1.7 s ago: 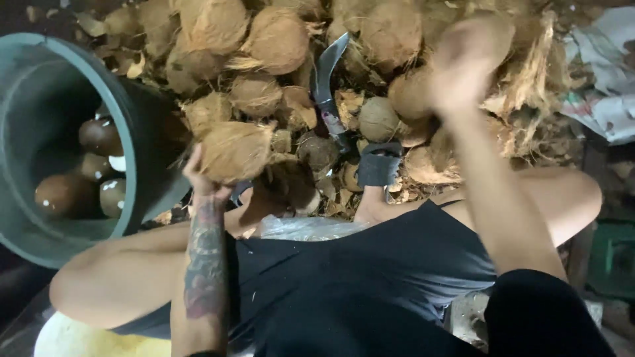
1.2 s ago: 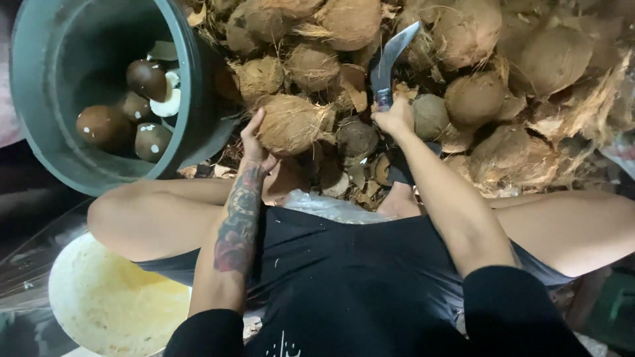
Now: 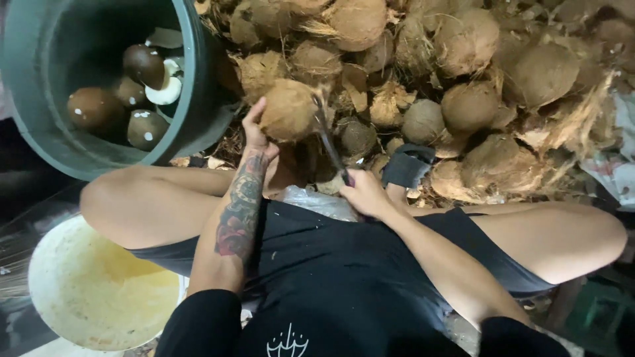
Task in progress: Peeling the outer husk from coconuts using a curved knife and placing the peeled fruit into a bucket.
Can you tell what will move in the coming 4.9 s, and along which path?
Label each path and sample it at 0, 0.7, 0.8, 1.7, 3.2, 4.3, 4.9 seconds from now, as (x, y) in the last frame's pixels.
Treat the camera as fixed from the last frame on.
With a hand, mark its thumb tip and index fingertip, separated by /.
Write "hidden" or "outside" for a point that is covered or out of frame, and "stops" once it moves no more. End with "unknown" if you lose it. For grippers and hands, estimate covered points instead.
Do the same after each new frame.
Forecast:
curved knife: (328, 141) (347, 131) (448, 178) (328, 147) (380, 178) (523, 204) (528, 224)
left hand: (260, 99)/(279, 95) (274, 105)/(284, 103) (272, 102)/(285, 101) (268, 97)/(283, 96) (274, 99)/(291, 95) (261, 92)/(280, 97) (272, 100)/(290, 103)
right hand: (340, 188)/(348, 191) (340, 200)/(342, 203) (346, 199)/(344, 204) (336, 183)/(348, 191) (348, 184)/(351, 187) (360, 173)/(363, 179) (353, 180)/(363, 173)

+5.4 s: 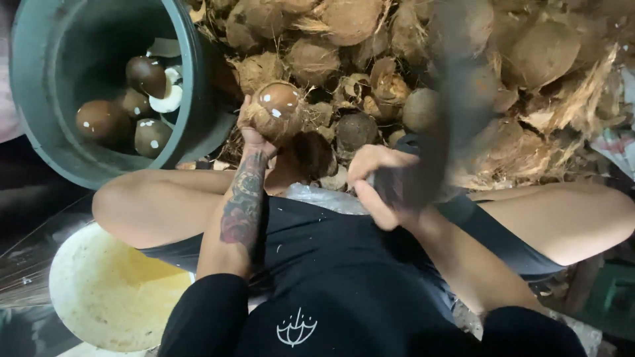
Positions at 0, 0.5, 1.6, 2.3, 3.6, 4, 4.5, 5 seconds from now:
coconut with white-spotted brown kernel: (277, 111) (273, 109) (280, 111) (280, 112) (286, 120) (286, 121) (278, 111) (280, 115)
curved knife: (439, 134) (390, 103) (339, 116) (418, 116) (337, 148) (447, 136) (388, 105) (351, 116)
left hand: (262, 96)/(282, 97) (252, 95)/(273, 92) (239, 99)/(270, 92) (247, 96)/(273, 91) (260, 103)/(280, 101) (260, 99)/(282, 97) (246, 94)/(265, 87) (252, 96)/(274, 90)
right hand: (348, 180)/(353, 184) (357, 170)/(359, 177) (351, 170)/(356, 173) (351, 174)/(355, 178) (343, 183)/(345, 184) (361, 175)/(365, 179) (357, 169)/(359, 177) (357, 176)/(362, 176)

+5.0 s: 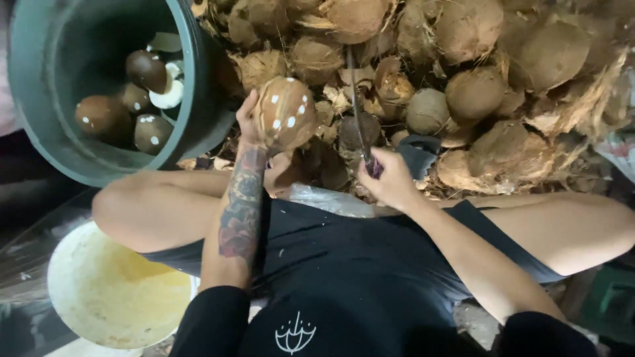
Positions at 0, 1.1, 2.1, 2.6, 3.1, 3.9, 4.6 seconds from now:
coconut with white-spotted brown kernel: (285, 113) (294, 124) (299, 126) (300, 126) (293, 117) stops
curved knife: (357, 117) (342, 146) (353, 139) (334, 141) (356, 115) (435, 170) (373, 154)
left hand: (257, 92)/(279, 87) (281, 95)/(298, 98) (286, 99)/(301, 102) (291, 101)/(306, 106) (259, 94)/(293, 91) (269, 100)/(290, 102) (267, 101)/(282, 99)
right hand: (361, 177)/(366, 178) (365, 196)/(367, 186) (368, 188)/(370, 183) (359, 192)/(356, 176) (361, 173)/(364, 171) (356, 187)/(359, 193) (348, 186)/(345, 190)

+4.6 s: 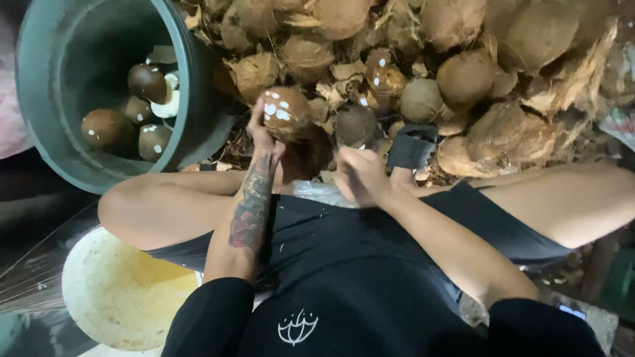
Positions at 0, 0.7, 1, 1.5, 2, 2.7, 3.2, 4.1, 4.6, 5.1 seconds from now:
coconut with white-spotted brown kernel: (285, 113) (295, 121) (292, 112) (280, 111) (279, 120) (275, 117) (277, 112) (286, 110) (273, 108) (280, 115)
curved knife: (367, 142) (334, 138) (337, 146) (344, 146) (323, 146) (356, 152) (341, 160) (327, 108) (350, 139) (339, 155)
left hand: (261, 99)/(276, 97) (271, 99)/(286, 101) (263, 93)/(283, 94) (256, 91)/(279, 90) (264, 100)/(278, 102) (248, 95)/(273, 91) (248, 98)/(269, 92) (251, 98)/(277, 88) (239, 88)/(266, 80) (248, 97)/(271, 93)
right hand: (343, 174)/(341, 178) (348, 175)/(357, 179) (337, 177)/(348, 177) (347, 172)/(351, 175) (351, 178)/(348, 173) (351, 172)/(354, 180) (338, 176)/(342, 180) (309, 160)/(314, 158) (348, 168)/(351, 171) (336, 181)/(339, 183)

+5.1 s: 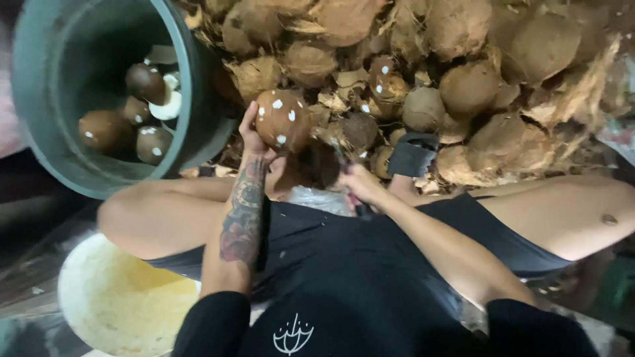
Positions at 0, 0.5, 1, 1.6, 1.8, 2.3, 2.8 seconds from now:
coconut with white-spotted brown kernel: (283, 120) (279, 115) (280, 124) (284, 125) (288, 126) (298, 133) (291, 133)
curved knife: (342, 162) (318, 138) (316, 145) (326, 147) (354, 142) (342, 158) (363, 164)
left hand: (251, 102)/(274, 97) (257, 104)/(274, 101) (259, 102)/(279, 106) (266, 102)/(286, 108) (267, 99)/(287, 104) (284, 109)/(298, 114) (273, 103)/(296, 105)
right hand: (339, 187)/(342, 189) (332, 177)/(338, 186) (345, 177)/(351, 179) (358, 186)/(359, 179) (356, 181)/(363, 191) (358, 199)/(365, 200) (369, 192)/(372, 198)

